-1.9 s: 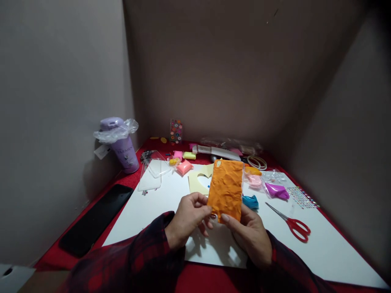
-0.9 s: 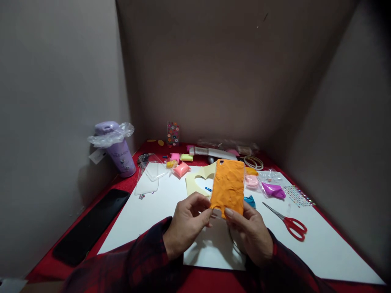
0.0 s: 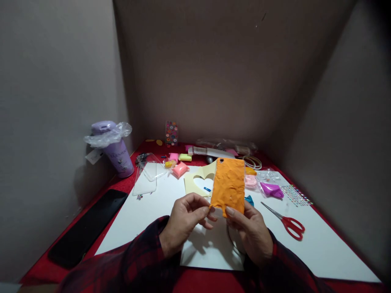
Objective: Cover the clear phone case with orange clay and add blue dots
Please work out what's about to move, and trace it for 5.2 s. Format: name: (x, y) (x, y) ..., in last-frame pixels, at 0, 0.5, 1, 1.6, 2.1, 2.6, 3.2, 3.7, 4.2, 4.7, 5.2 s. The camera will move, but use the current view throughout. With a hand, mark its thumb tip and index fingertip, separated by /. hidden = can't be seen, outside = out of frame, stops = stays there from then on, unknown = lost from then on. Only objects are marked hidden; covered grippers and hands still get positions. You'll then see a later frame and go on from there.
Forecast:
phone case covered in orange clay: (229, 187) (228, 187) (229, 187) (227, 189) (228, 187) (226, 189) (221, 193) (216, 196) stops
left hand: (212, 206)/(210, 208) (216, 214)/(208, 212) (215, 210)/(207, 207) (210, 204)/(208, 204) (213, 210)/(209, 204) (218, 216)/(210, 202) (216, 214)/(216, 215) (215, 215)/(219, 213) (212, 204)/(218, 208) (216, 209)/(218, 217) (218, 213)/(219, 222)
right hand: (228, 207)/(227, 204) (227, 209)/(227, 204) (228, 210)/(227, 206) (228, 209)/(226, 205) (227, 209)/(226, 207) (226, 210)/(225, 205) (225, 214)/(218, 205) (224, 216)/(215, 209) (229, 208)/(222, 199) (224, 220)/(222, 212) (224, 218)/(222, 219)

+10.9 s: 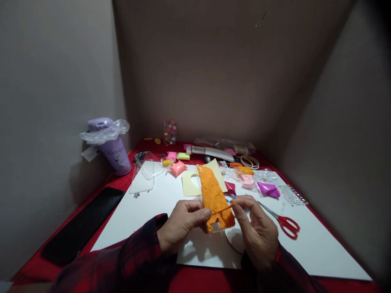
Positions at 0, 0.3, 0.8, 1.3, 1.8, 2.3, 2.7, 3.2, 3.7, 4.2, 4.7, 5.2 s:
left hand: (212, 210)/(212, 220) (211, 207)/(210, 217) (210, 206)/(212, 214) (208, 204)/(213, 211) (209, 205)/(211, 213) (208, 205)/(208, 215) (208, 204)/(208, 214) (209, 204)/(213, 210) (209, 205)/(214, 212) stops
right hand: (235, 207)/(233, 206) (245, 212)/(242, 209) (229, 220)/(226, 215) (223, 223)/(216, 223) (226, 225)/(221, 224) (222, 223)/(216, 222) (223, 225)/(213, 224) (220, 228)/(216, 226) (220, 228)/(215, 223) (218, 226)/(212, 226) (223, 222)/(219, 222) (219, 222)/(218, 216)

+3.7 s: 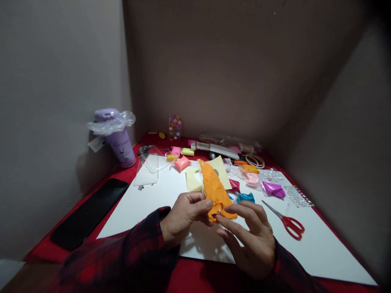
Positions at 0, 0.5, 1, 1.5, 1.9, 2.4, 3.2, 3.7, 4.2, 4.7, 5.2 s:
right hand: (224, 224)/(220, 219) (223, 221)/(217, 222) (228, 219)/(223, 218) (223, 218)/(223, 212) (223, 223)/(219, 219) (219, 227)/(216, 220) (227, 224)/(224, 218) (224, 227)/(222, 222) (221, 231)/(219, 226) (220, 233)/(215, 227) (228, 231)/(221, 227)

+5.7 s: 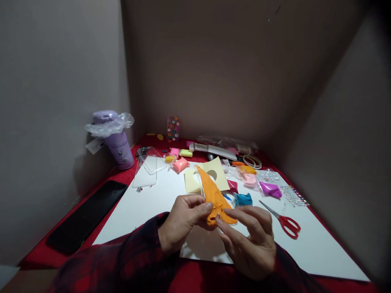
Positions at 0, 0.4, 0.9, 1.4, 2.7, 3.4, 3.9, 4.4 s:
phone case covered in orange clay: (214, 199) (214, 198) (216, 201) (216, 201) (217, 201) (218, 207) stops
right hand: (226, 228)/(219, 223) (226, 229)/(219, 223) (231, 225)/(221, 221) (226, 228)/(220, 221) (230, 225)/(223, 215) (238, 236)/(225, 221) (237, 236)/(222, 222) (239, 240)/(224, 225)

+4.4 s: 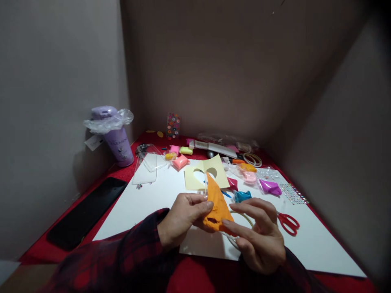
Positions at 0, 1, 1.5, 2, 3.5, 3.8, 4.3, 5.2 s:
right hand: (239, 237)/(224, 222) (232, 242)/(219, 225) (237, 235)/(223, 223) (225, 238)/(217, 225) (223, 219)/(221, 207) (222, 217)/(221, 205) (223, 213)/(223, 200) (224, 208)/(235, 183)

